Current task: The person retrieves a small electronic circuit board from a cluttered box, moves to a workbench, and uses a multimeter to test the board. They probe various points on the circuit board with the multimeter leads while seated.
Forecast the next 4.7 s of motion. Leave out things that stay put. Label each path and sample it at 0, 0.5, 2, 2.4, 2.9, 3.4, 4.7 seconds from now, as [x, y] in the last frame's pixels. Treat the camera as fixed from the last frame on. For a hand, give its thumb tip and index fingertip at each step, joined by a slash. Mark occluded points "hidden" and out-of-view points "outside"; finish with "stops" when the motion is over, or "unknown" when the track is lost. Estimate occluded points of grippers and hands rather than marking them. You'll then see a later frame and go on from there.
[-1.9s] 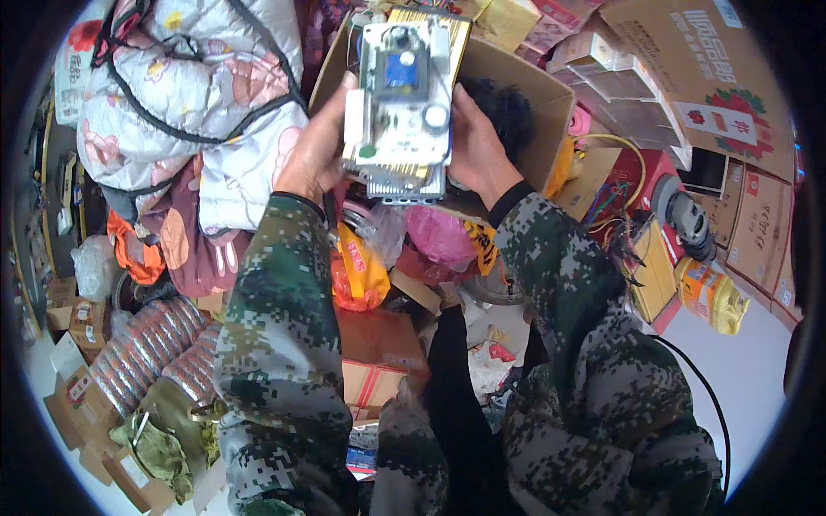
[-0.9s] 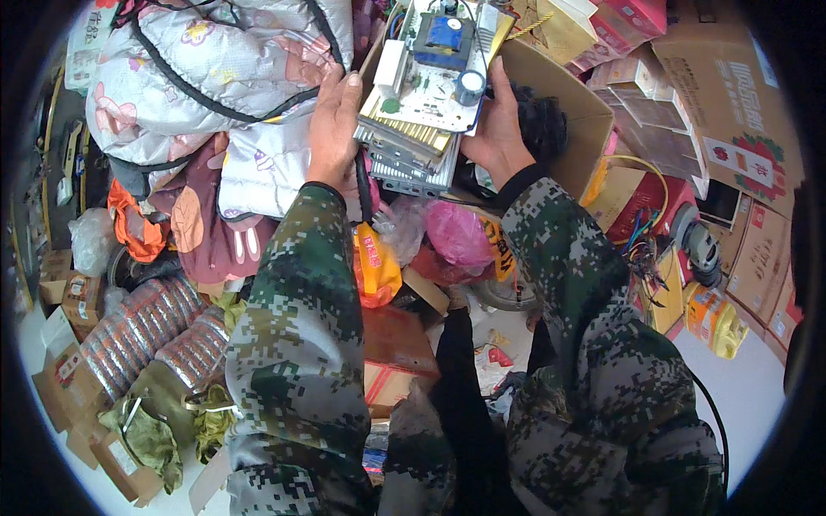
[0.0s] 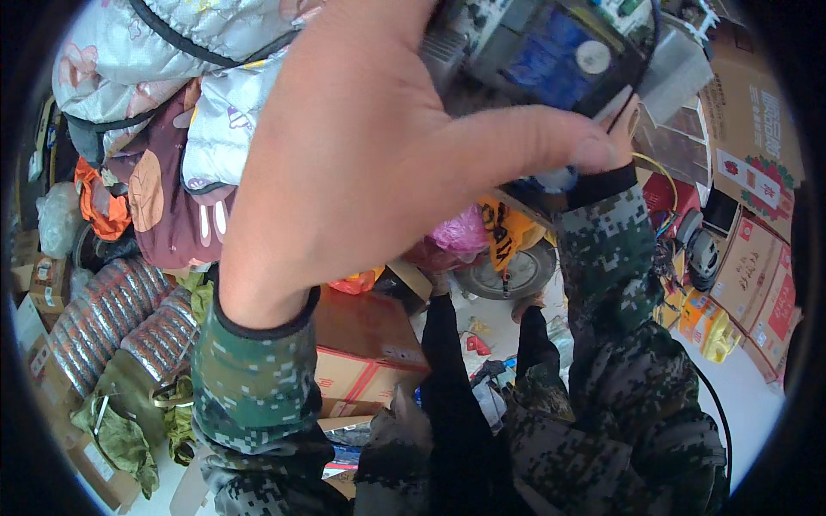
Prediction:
small circuit board with blue transformer: [549, 64] [426, 56] [434, 58] [437, 56] [435, 57] [435, 56] [410, 350]
black plastic bag with label: [577, 114] [577, 114] [512, 129] [521, 119] [512, 124] [515, 123] [539, 127]
left hand: [504, 212]/outside [431, 93]/outside [444, 86]/outside [445, 85]/outside [444, 89]/[397, 2] [445, 85]/[400, 6] [417, 364]/[332, 296]
right hand: [596, 13]/outside outside [481, 103]/[484, 97] [582, 107]/[581, 99] [454, 96]/[458, 87] [503, 121]/[508, 119] [500, 70]/[503, 65]

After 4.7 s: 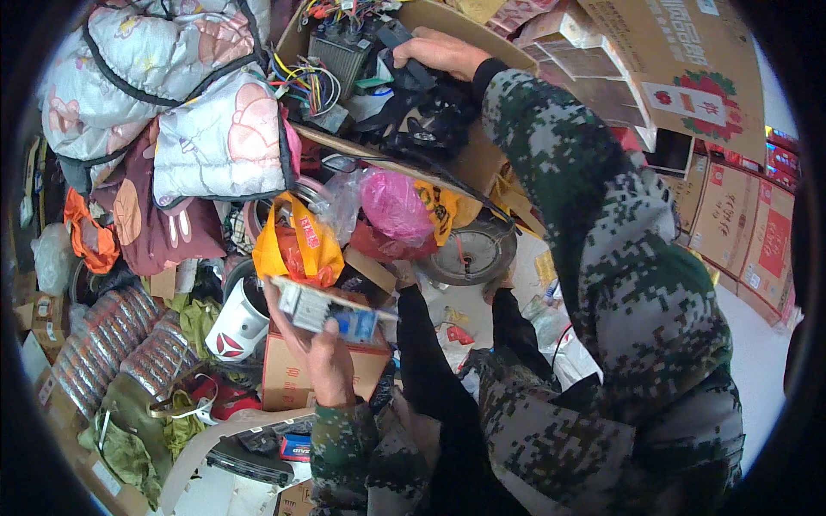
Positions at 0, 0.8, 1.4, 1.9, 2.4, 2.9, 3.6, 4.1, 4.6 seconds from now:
small circuit board with blue transformer: [333, 313] [543, 447] [681, 407] [714, 403] [746, 326] [750, 279] [758, 235] [759, 220] [761, 226]
black plastic charger casing: [407, 67] [744, 322] [739, 335] [735, 358] [743, 307] [762, 257] [770, 197] [766, 183] [772, 189]
gold metal box: hidden [610, 251] [610, 251] [610, 251] [610, 251] [610, 251] [610, 251] [610, 251] [570, 263]
left hand: [333, 322]/[268, 274] [541, 478]/[541, 402] [692, 424]/[694, 383] [708, 429]/[724, 384] [746, 343]/[749, 302] [756, 297]/[755, 252] [748, 278]/[735, 263] [752, 288]/[742, 280] [586, 257]/[529, 273]
right hand: [397, 63]/[406, 58] [733, 369]/[750, 272] [749, 340]/[746, 314] [750, 356]/[746, 341] [750, 311]/[742, 291] [761, 267]/[757, 243] [772, 219]/[761, 194] [769, 204]/[756, 182] [773, 215]/[763, 188]

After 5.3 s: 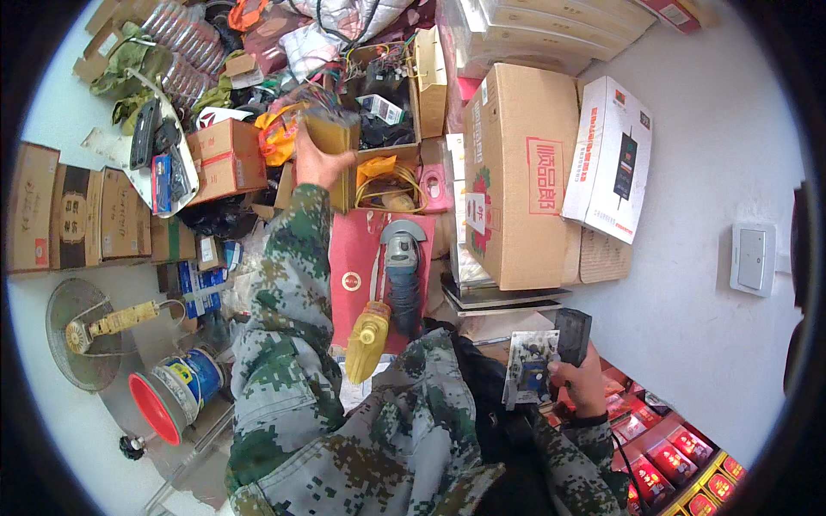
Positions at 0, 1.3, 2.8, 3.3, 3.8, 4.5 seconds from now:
small circuit board with blue transformer: [530, 368] [559, 385] [691, 368] [678, 366] [691, 363] [676, 361]
black plastic charger casing: [572, 338] [590, 363] [693, 392] [682, 391] [697, 386] [660, 417]
gold metal box: [329, 155] [450, 163] hidden hidden hidden hidden
left hand: [353, 154]/[308, 121] [466, 329]/[468, 290] [465, 311]/[463, 291] [481, 325]/[480, 319] [673, 358]/[674, 337] [678, 352]/[674, 346]
right hand: [554, 366]/[562, 331] [572, 397]/[591, 337] [696, 383]/[698, 379] [684, 382]/[687, 377] [695, 381]/[697, 376] [661, 432]/[666, 409]

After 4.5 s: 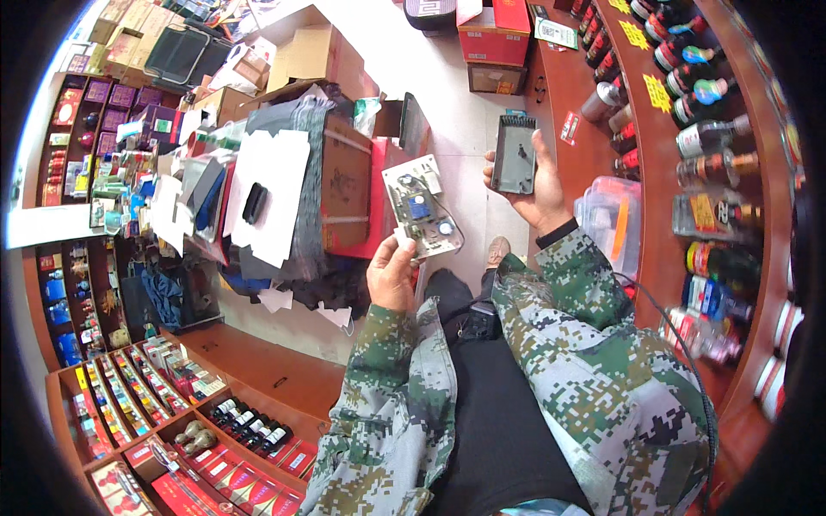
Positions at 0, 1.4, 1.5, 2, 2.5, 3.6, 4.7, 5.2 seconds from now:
small circuit board with blue transformer: [422, 208] [405, 174] [411, 165] [406, 107] [341, 102] [299, 10] [273, 10] [270, 29]
black plastic charger casing: [515, 155] [557, 166] [557, 165] [529, 122] [415, 54] outside outside [326, 14]
left hand: [407, 243]/[406, 229] [390, 208]/[388, 200] [392, 197]/[390, 192] [389, 132]/[389, 143] [345, 144]/[353, 145] [300, 38]/[304, 40] [269, 32]/[277, 34] [269, 50]/[276, 53]
right hand: [540, 132]/[500, 141] [577, 150]/[543, 150] [579, 148]/[546, 148] [548, 106]/[516, 109] [422, 34]/[403, 52] outside outside [325, 10]/[332, 9]

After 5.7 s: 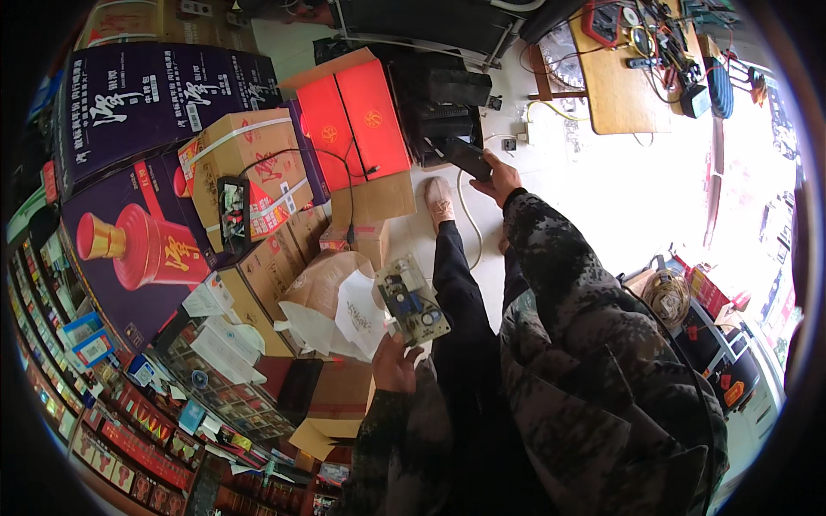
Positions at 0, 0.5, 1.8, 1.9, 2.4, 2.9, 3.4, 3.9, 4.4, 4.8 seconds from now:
small circuit board with blue transformer: [412, 301] [410, 270] [618, 167] [608, 154] [613, 110] [626, 125] stops
black plastic charger casing: [467, 159] [431, 127] hidden hidden hidden hidden hidden hidden hidden hidden
left hand: [394, 337]/[395, 323] [397, 316]/[401, 301] [583, 159]/[575, 164] [579, 146]/[570, 154] [604, 121]/[590, 128] [577, 166]/[572, 163] [617, 246]/[610, 229] [652, 281]/[651, 264] [522, 328]/[518, 313] [567, 303]/[565, 290]
right hand: [486, 150]/[480, 161] [426, 119]/[435, 124] [648, 263]/[637, 253] [650, 265]/[639, 256] [662, 254]/[651, 249] [678, 237]/[667, 230] [724, 270]/[718, 283] [708, 286]/[703, 282] [626, 284]/[627, 256] [668, 257]/[669, 230]

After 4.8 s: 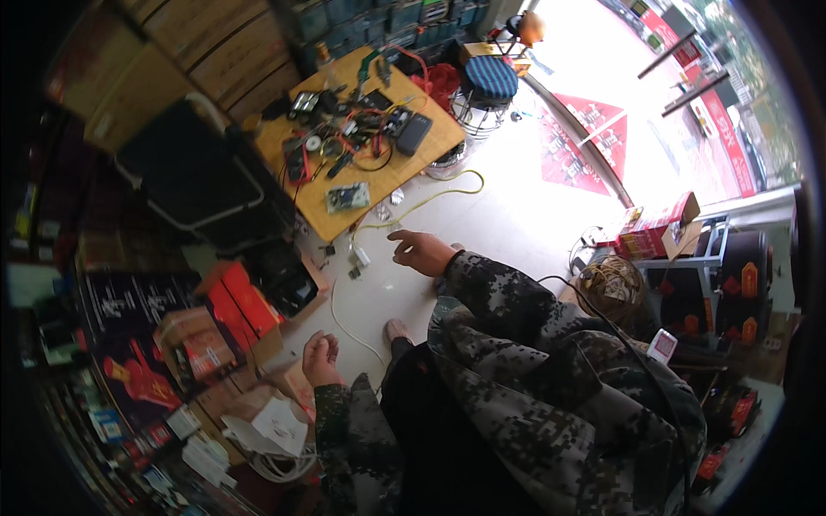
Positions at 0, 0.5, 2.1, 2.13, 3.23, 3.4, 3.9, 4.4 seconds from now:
blue striped stool: [490, 77] [490, 77] [499, 72] [500, 72] [568, 174] [551, 189] [433, 254] [377, 284]
left hand: [320, 340]/[321, 333] [465, 161]/[462, 159] [472, 67]/[452, 80] [473, 68]/[451, 81] [543, 185]/[526, 181] [527, 205]/[507, 207] [420, 281]/[407, 290] [365, 310]/[353, 317]
right hand: [399, 259]/[392, 239] [515, 156]/[509, 156] [523, 79]/[524, 83] [524, 79]/[525, 84] [587, 198]/[581, 192] [573, 209]/[569, 203] [470, 250]/[467, 240] [434, 288]/[429, 290]

